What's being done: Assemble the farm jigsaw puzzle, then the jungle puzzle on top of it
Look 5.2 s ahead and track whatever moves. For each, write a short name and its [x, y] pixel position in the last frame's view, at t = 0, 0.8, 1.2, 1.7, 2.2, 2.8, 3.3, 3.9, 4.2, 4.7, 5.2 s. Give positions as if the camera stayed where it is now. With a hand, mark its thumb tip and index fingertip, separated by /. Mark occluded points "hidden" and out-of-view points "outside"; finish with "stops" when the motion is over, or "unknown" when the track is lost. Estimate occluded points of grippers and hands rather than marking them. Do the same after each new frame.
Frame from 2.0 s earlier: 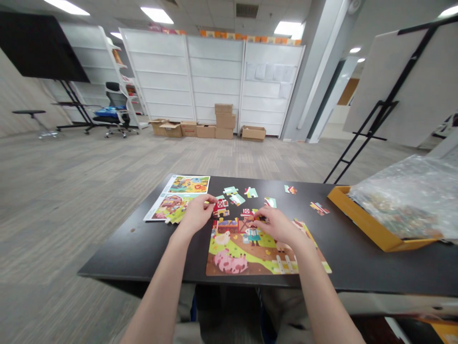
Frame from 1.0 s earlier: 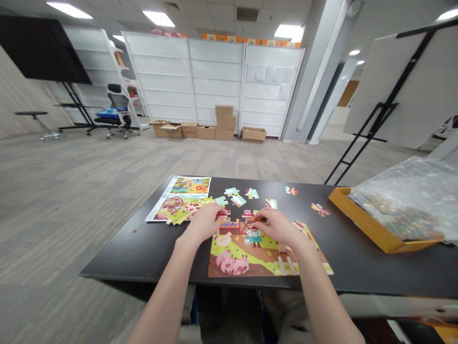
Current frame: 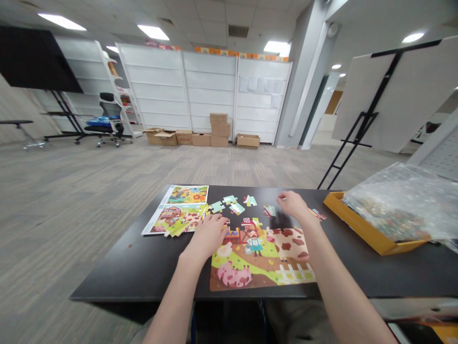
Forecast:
barn roof peak puzzle piece: [281, 197] [280, 197] [285, 201] [286, 206] [272, 208] [240, 219] [239, 220] [257, 238] [264, 253] [220, 224] [245, 261]
red and orange barn puzzle piece: [318, 215] [318, 215] [318, 215] [318, 215] [318, 215] [318, 215] [318, 215] [312, 213] [312, 211] [304, 204] [240, 215]
left hand: [225, 227]/[227, 221] [217, 224]/[224, 219] [212, 223]/[216, 218] [217, 225]/[220, 221] [222, 222]/[226, 221] [237, 229]/[237, 216] [235, 229]/[238, 218] [247, 248]/[250, 239] [256, 259]/[257, 251] [213, 228]/[212, 222] [242, 266]/[241, 255]
right hand: [276, 201]/[274, 203] [282, 200]/[281, 196] [283, 204]/[285, 197] [283, 206]/[288, 202] [269, 201]/[273, 202] [243, 212]/[243, 212] [242, 217]/[242, 214] [307, 204]/[311, 203] [313, 219]/[313, 210] [305, 209]/[306, 202] [249, 216]/[245, 213]

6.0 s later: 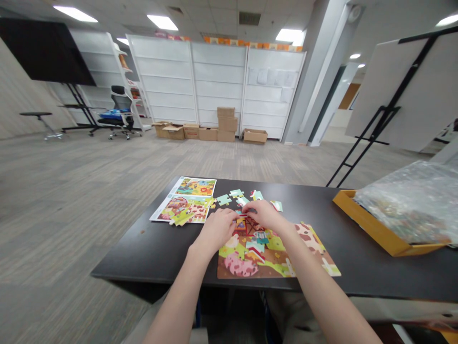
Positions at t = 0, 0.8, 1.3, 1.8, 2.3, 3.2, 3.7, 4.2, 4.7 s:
sky corner puzzle piece with red roof edge: [277, 205] [275, 206] [274, 204] [272, 204] [266, 205] [251, 208] [240, 202] [236, 205] [238, 206]
sky corner puzzle piece with cloud: [243, 201] [243, 201] [243, 201] [243, 201] [243, 201] [243, 201] [243, 201] [243, 201] [255, 197]
left hand: [235, 223]/[239, 219] [239, 225]/[241, 224] [246, 226]/[246, 224] [248, 227]/[249, 225] [248, 228]/[249, 225] [237, 214]/[246, 204] [223, 208]/[231, 206] [232, 218]/[238, 212] [232, 220]/[238, 211]
right hand: [249, 213]/[242, 215] [282, 214]/[276, 213] [274, 217]/[268, 216] [273, 208]/[273, 206] [269, 210]/[269, 207] [259, 213]/[252, 208] [246, 206]/[242, 205] [242, 210]/[238, 212] [255, 205]/[255, 205]

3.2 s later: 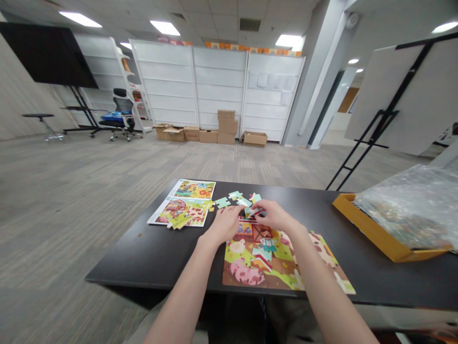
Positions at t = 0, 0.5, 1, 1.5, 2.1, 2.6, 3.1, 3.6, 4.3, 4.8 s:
barn roof peak puzzle piece: [262, 259] [262, 259] [262, 259] [262, 259] [262, 259] [262, 259] [255, 256] [254, 256] [256, 216] [248, 209]
sky corner puzzle piece with red roof edge: [250, 211] [239, 206] [235, 209] stops
sky corner puzzle piece with cloud: [245, 202] [245, 202] [245, 202] [253, 200] [274, 203] stops
sky puzzle piece with red and green patches: [255, 198] [255, 198] [255, 198] [263, 194] stops
left hand: [236, 218]/[245, 207] [222, 212]/[230, 209] [231, 221]/[237, 216] [231, 224]/[237, 214] [239, 222]/[241, 212] [240, 224]/[242, 213] [239, 223]/[241, 213] [239, 225]/[242, 214] stops
right hand: [258, 217]/[251, 211] [245, 210]/[241, 209] [241, 214]/[237, 215] [255, 209]/[254, 208] [274, 210]/[275, 210] [256, 266]/[258, 249] [263, 266]/[258, 245] [262, 276]/[254, 250] [260, 215]/[253, 214] [252, 206]/[246, 202]

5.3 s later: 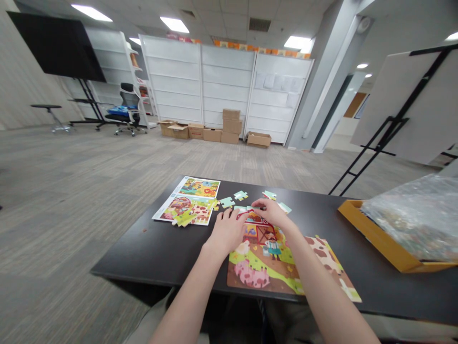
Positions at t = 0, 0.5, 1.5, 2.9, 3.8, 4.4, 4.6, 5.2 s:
sky corner puzzle piece with cloud: [285, 207] [285, 207] [285, 207] [285, 207] [298, 206] [316, 214] [317, 215] [326, 213]
sky puzzle piece with red and green patches: [270, 195] [270, 195] [267, 203] [266, 213] stops
left hand: [245, 225]/[247, 214] [249, 226]/[249, 215] [248, 226]/[249, 215] [248, 226]/[249, 215] [247, 226]/[248, 215] [244, 222]/[245, 214] [226, 207]/[226, 201] [226, 205]/[224, 200]
right hand: [255, 210]/[251, 208] [251, 213]/[250, 211] [267, 205]/[269, 203] [266, 216]/[264, 213] [297, 212]/[288, 208] [308, 219]/[307, 223] stops

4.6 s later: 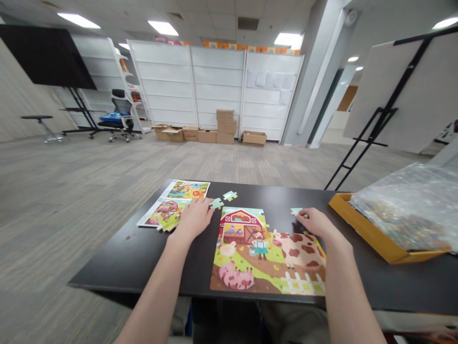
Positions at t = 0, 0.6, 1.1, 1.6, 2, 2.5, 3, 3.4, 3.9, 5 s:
pale blue sky puzzle piece: [217, 204] [216, 202] [234, 199] [282, 214] [283, 212] stops
sky edge puzzle piece with cloud: [230, 196] [230, 196] [230, 196] [230, 196] [230, 196] [230, 196] [230, 196] [230, 196] [233, 193] [269, 212]
left hand: [213, 208]/[215, 202] [214, 206]/[213, 201] [232, 206]/[231, 197] [280, 217]/[281, 210] [281, 216]/[281, 211] [283, 215]/[283, 213] [281, 214]/[280, 214] [279, 216]/[284, 216] [235, 190]/[235, 186] [267, 217]/[266, 213]
right hand: [298, 216]/[297, 219] [296, 215]/[296, 220] [305, 217]/[297, 216] [306, 218]/[296, 216] [302, 218]/[294, 221] [300, 218]/[293, 222] [296, 215]/[288, 214] [294, 218]/[286, 215] [297, 219]/[291, 217] [294, 220]/[289, 220]

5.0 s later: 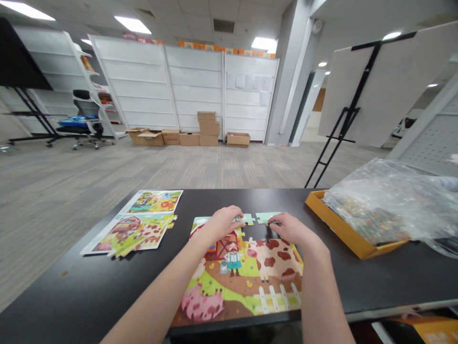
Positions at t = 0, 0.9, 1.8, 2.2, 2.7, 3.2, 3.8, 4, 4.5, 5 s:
left hand: [244, 224]/[243, 220] [245, 225]/[245, 221] [246, 225]/[248, 223] [243, 226]/[246, 223] [235, 221]/[240, 226] [236, 225]/[237, 229] [207, 217]/[215, 208] [142, 229]/[147, 217] [132, 248]/[128, 233] [135, 251]/[134, 238]
right hand: [272, 224]/[268, 224] [271, 224]/[267, 226] [269, 225]/[265, 227] [267, 226]/[263, 230] [274, 222]/[270, 225] [283, 220]/[276, 221] [279, 218]/[276, 218] stops

